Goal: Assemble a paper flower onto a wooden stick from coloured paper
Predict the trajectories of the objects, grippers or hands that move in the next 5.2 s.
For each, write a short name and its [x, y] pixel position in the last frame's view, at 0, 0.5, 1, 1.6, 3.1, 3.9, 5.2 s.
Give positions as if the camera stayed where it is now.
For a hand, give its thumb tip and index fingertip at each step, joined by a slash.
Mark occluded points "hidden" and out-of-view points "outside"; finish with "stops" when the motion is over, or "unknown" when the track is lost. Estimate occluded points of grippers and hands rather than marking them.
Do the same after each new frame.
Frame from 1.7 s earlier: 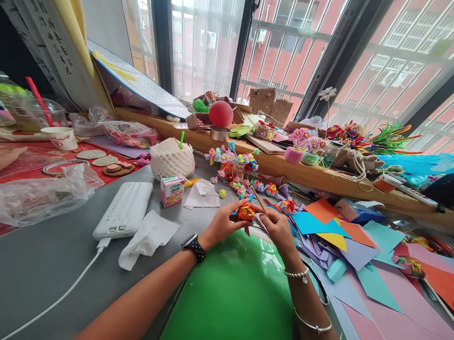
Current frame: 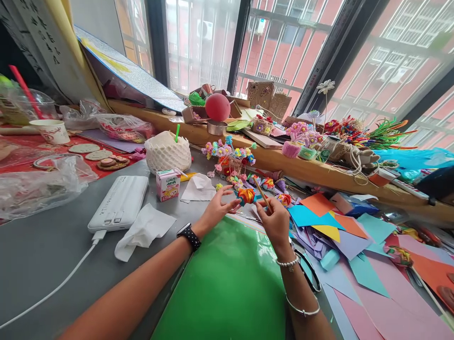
orange paper flower with blue leaves: [245, 195] [242, 194] [239, 195] [242, 198] [244, 203] [243, 204] [242, 205]
thin wooden stick: [267, 202] [250, 207] [254, 199] [247, 208] [250, 210] [283, 225] [282, 225]
left hand: [241, 201]/[233, 186] [241, 203]/[237, 190] [240, 202]/[238, 191] [241, 207]/[241, 193] [245, 210]/[243, 200] [243, 212]/[243, 210] [239, 213]/[241, 214]
right hand: [258, 204]/[259, 208] [246, 209]/[247, 209] [257, 204]/[249, 204] [250, 210]/[251, 206] [248, 212]/[251, 212] [245, 214]/[246, 214] [243, 216]/[244, 216]

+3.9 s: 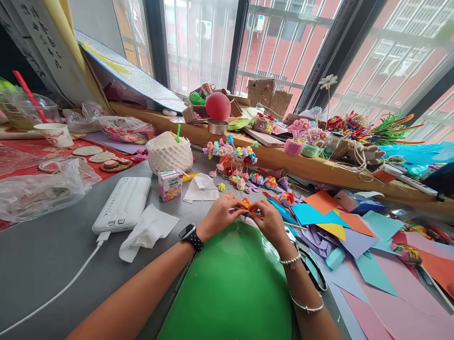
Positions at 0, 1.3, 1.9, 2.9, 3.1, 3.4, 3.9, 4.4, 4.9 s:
thin wooden stick: [287, 224] [285, 223] [287, 227] [250, 208] [250, 208] [250, 208] [250, 210] [252, 208] [283, 219]
left hand: [246, 211]/[246, 208] [242, 212]/[244, 213] [243, 211]/[244, 202] [248, 211]/[242, 194] [248, 212]/[245, 198] [248, 211]/[243, 200] [248, 212]/[243, 198] [250, 211]/[244, 200] [240, 211]/[243, 211]

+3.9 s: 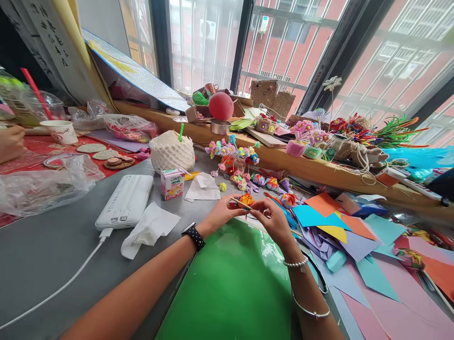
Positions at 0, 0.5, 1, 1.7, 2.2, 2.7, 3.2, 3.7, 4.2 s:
thin wooden stick: [252, 210] [253, 208] [285, 220] [284, 229] [253, 204] [250, 205] [251, 205] [248, 203] [288, 229]
left hand: [250, 213]/[245, 199] [251, 211]/[245, 200] [241, 211]/[245, 211] [241, 211]/[242, 213] [240, 202]/[235, 196] [246, 207]/[235, 185] [248, 207]/[236, 192] [249, 206]/[244, 196] [243, 198]/[240, 197]

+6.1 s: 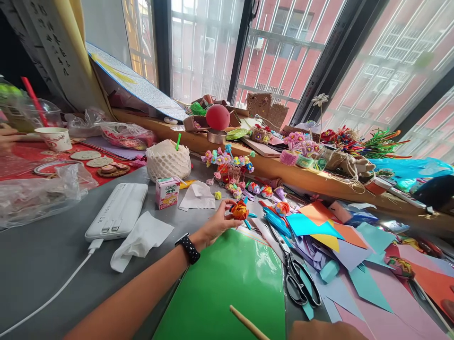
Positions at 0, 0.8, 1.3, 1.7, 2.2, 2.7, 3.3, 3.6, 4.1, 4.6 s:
orange paper flower with blue leaves: [240, 211] [243, 212] [245, 214] [246, 214] [244, 214] [237, 205] [245, 222] [245, 223] [245, 225] [244, 232]
thin wooden stick: hidden [265, 211] [256, 216] [257, 216] [255, 216] [255, 215] [257, 217] [257, 217] [255, 218] [259, 212]
left hand: [244, 223]/[235, 205] [245, 222]/[243, 204] [246, 229]/[246, 204] [245, 225]/[244, 204] [244, 223]/[244, 207] [241, 212]/[236, 201] [244, 217]/[243, 214] [243, 218]/[246, 216] stops

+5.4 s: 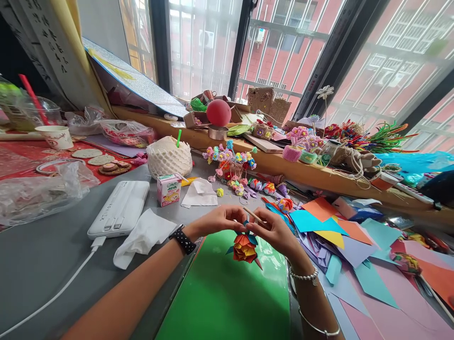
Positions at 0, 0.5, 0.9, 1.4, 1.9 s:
thin wooden stick: [255, 217] [257, 220] [250, 222] stops
left hand: [247, 230]/[247, 225] [247, 230]/[248, 224] [246, 229]/[241, 223] [245, 230]/[241, 223] [243, 229]/[237, 224]

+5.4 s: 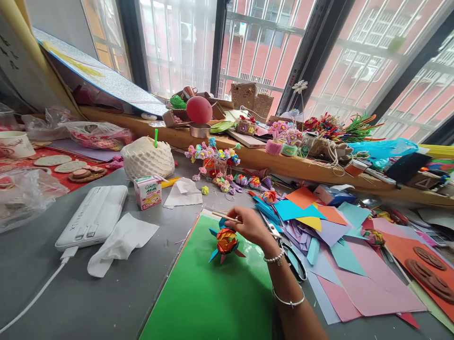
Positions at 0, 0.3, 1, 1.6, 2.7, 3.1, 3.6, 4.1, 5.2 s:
orange paper flower with blue leaves: [226, 240] [228, 236] [229, 224] [228, 227] [230, 228] [230, 230] [227, 230] [227, 218] [226, 215]
thin wooden stick: [228, 218] [233, 215] [237, 208] [236, 210] [238, 208] [237, 209] [236, 211] [240, 204] [240, 207]
right hand: [226, 224]/[227, 222] [228, 220]/[230, 218] [233, 210]/[234, 211] [233, 214]/[232, 213] [233, 214]/[233, 214] [232, 216]/[232, 216] [232, 217]/[232, 217] [238, 209]/[240, 212] [235, 208]/[231, 205]

